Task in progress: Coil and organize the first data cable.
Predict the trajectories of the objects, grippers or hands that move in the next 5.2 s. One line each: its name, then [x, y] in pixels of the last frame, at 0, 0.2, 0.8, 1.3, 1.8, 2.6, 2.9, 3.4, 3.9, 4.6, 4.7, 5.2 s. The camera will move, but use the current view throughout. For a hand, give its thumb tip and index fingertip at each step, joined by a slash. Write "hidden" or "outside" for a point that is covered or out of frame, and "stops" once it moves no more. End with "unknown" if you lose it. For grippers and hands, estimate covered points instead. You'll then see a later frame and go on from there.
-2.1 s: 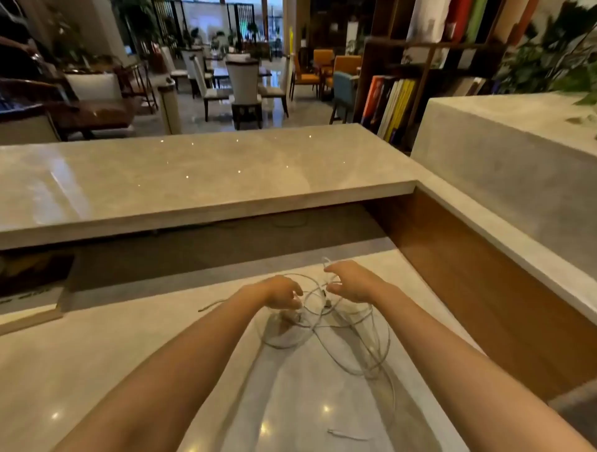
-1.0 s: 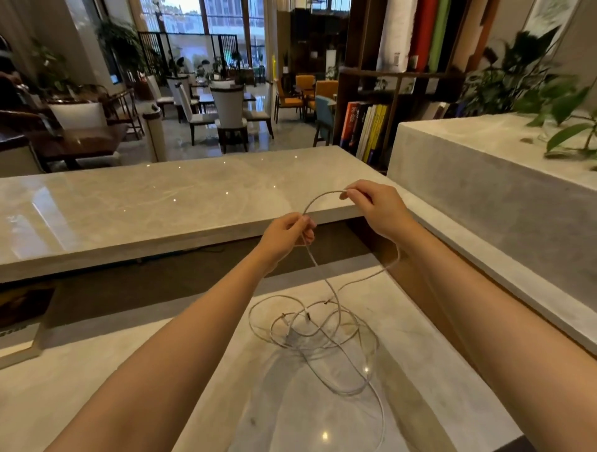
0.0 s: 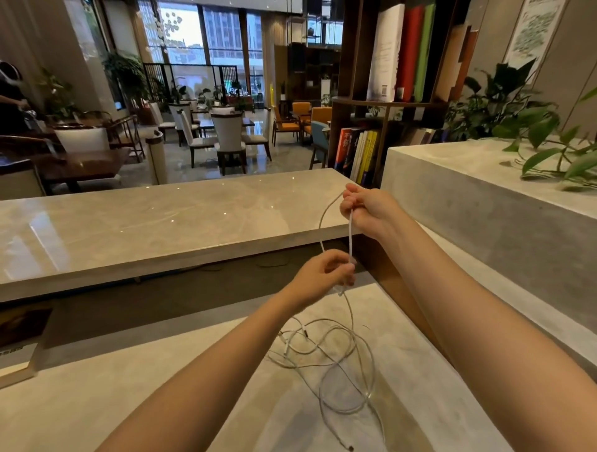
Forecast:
white data cable: [349, 256] [332, 265] [336, 215] [342, 213] [309, 229] [336, 181] [310, 197] [333, 219] [326, 215] [328, 220] [327, 224] [324, 226]
left hand: [352, 266]/[356, 265] [335, 233]/[346, 245] [297, 195]/[309, 215] [274, 143]/[293, 148] [305, 175]/[314, 183] [309, 149]/[337, 147] [302, 144]/[317, 128] [333, 193]/[340, 215] [326, 179]/[327, 198] [313, 187]/[323, 197] [311, 190]/[319, 200] [312, 200]/[315, 221]
right hand: [349, 196]/[343, 187] [360, 198]/[347, 202] [351, 153]/[339, 165] [351, 227]/[350, 246] [306, 234]/[318, 248] [366, 192]/[360, 214] [321, 247]/[325, 267] [337, 193]/[337, 191] [329, 185]/[315, 186] [330, 190]/[329, 211] [331, 202]/[325, 219] [331, 187]/[327, 207]

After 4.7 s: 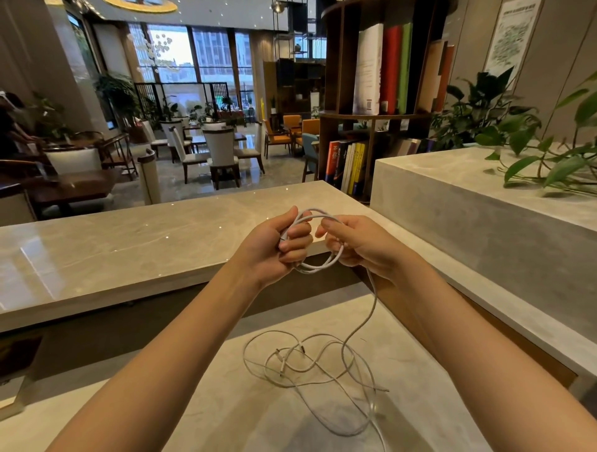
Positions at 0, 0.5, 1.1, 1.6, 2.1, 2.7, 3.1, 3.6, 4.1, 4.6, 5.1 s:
white data cable: [315, 242] [313, 244] [309, 232] [327, 240] [320, 248] [298, 266] [295, 271] [294, 252] [278, 257] [296, 269] [299, 272]
left hand: [298, 209]/[306, 219] [300, 219]/[303, 241] [282, 200]/[282, 212] [307, 215]/[316, 231] [299, 225]/[307, 242] [271, 231]/[279, 247] [269, 224]/[279, 241] [253, 231]/[262, 239] [240, 249]/[252, 256] [270, 260]/[280, 267] [278, 265]/[290, 273]
right hand: [319, 220]/[314, 237] [318, 206]/[315, 225] [340, 232]/[329, 239] [345, 221]/[333, 230] [321, 249]/[323, 256] [342, 246]/[326, 253] [328, 271]/[324, 280] [344, 254]/[329, 255] [344, 246]/[328, 262] [312, 293]/[307, 288] [314, 288]/[305, 270]

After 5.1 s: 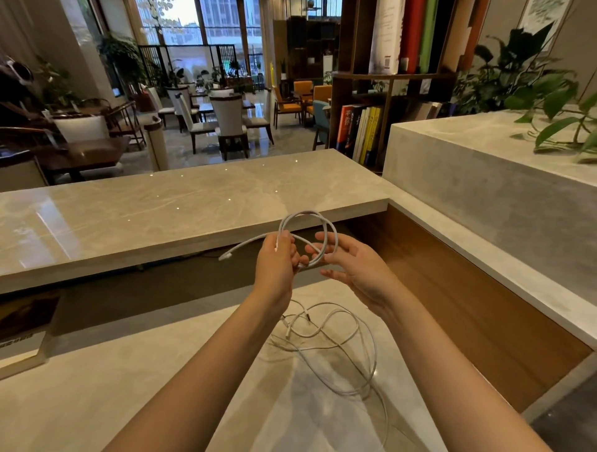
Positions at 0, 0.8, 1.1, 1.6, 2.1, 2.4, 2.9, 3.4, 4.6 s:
white data cable: [306, 239] [320, 238] [327, 243] [326, 245] [317, 241] [313, 245] [312, 254] [327, 258] [321, 259]
left hand: [284, 231]/[296, 239] [301, 226]/[315, 234] [307, 222]/[314, 244] [307, 233]/[316, 230] [251, 234]/[268, 236] [243, 233]/[258, 227] [270, 230]/[280, 226] [312, 246]/[325, 258] [317, 234]/[324, 242]
right hand: [321, 255]/[312, 237] [335, 229]/[331, 242] [337, 235]/[330, 245] [344, 233]/[333, 244] [337, 244]/[329, 247] [334, 246]/[321, 253] [335, 251]/[326, 250] [346, 242]/[337, 245] [334, 247]/[338, 250]

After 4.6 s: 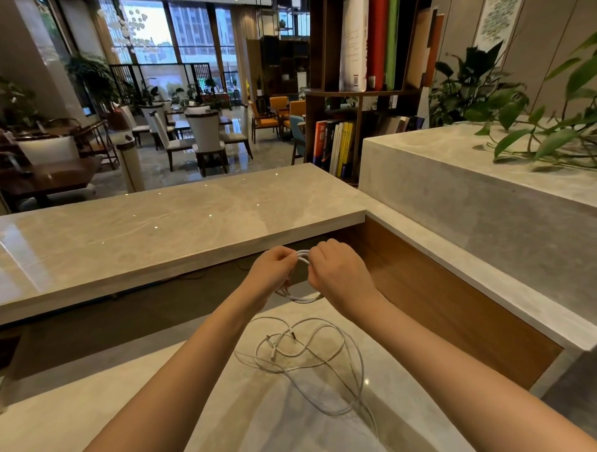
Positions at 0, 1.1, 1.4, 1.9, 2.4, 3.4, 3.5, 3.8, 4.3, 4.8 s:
white data cable: [301, 277] [315, 276] [296, 280] [304, 286] [305, 282] [293, 281] [294, 282] [299, 275] [301, 282] [298, 289]
left hand: [296, 252]/[303, 259] [303, 261]/[317, 251] [287, 264]/[296, 258] [287, 269]/[303, 259] [279, 258]/[297, 264] [265, 254]/[278, 257] [266, 254]/[281, 257] [271, 258]/[288, 258] [279, 269]/[290, 270] [291, 275]/[300, 279]
right hand: [314, 264]/[317, 266] [323, 245]/[318, 256] [316, 261]/[313, 272] [314, 265]/[309, 277] [317, 262]/[314, 268] [306, 310]/[298, 299] [304, 308]/[303, 299] [308, 294]/[308, 292] [309, 296]/[311, 301] [322, 291]/[314, 305]

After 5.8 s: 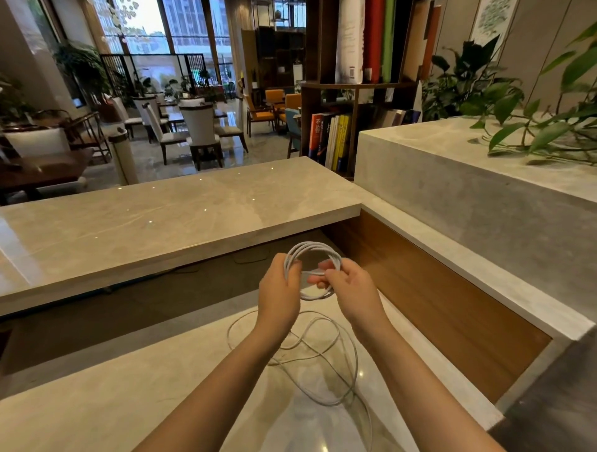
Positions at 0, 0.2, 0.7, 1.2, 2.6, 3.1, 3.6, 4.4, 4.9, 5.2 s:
white data cable: [312, 270] [310, 275] [318, 278] [344, 268] [331, 291] [316, 307] [310, 310] [310, 315] [306, 317] [306, 324]
left hand: [294, 258]/[301, 267] [293, 265]/[303, 272] [290, 250]/[318, 263] [322, 288]/[325, 274] [311, 284]/[321, 266] [302, 272]/[311, 244] [316, 284]/[316, 288] [314, 295]/[308, 291] [305, 291]/[312, 290] [300, 292]/[291, 261]
right hand: [326, 265]/[318, 263] [320, 279]/[310, 279] [330, 281]/[324, 283] [353, 275]/[344, 276] [347, 271]/[342, 260] [325, 279]/[322, 279] [316, 280]/[315, 277] [320, 281]/[312, 282] [315, 283]/[311, 281] [308, 292]/[305, 289]

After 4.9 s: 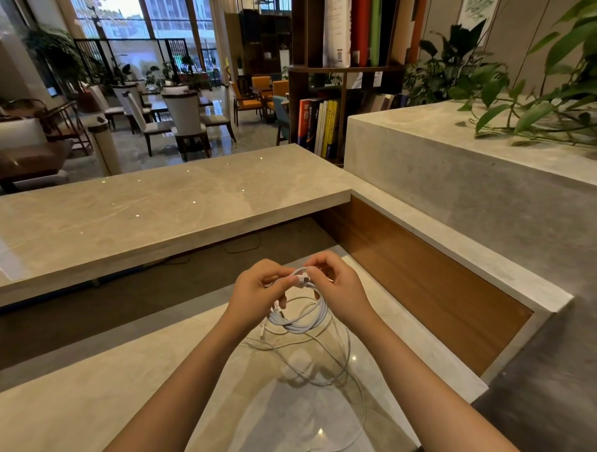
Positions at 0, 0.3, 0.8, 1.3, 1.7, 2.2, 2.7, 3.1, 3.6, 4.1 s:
white data cable: [298, 301] [299, 308] [298, 302] [299, 309] [297, 307] [282, 315] [279, 320] [284, 321] [291, 309] [345, 331]
left hand: [297, 276]/[304, 274] [292, 277]/[282, 246] [286, 277]/[288, 264] [295, 282]/[295, 271] [281, 280]/[291, 277] [279, 284]/[291, 285] [285, 289]/[290, 287] [280, 289]/[289, 292] [279, 282]/[285, 286] [333, 313]/[341, 311]
right hand: [307, 268]/[303, 266] [300, 276]/[297, 274] [303, 280]/[295, 265] [307, 273]/[296, 272] [304, 279]/[301, 260] [291, 294]/[292, 283] [294, 287]/[284, 290] [292, 290]/[278, 288] [318, 280]/[306, 283] [353, 310]/[340, 309]

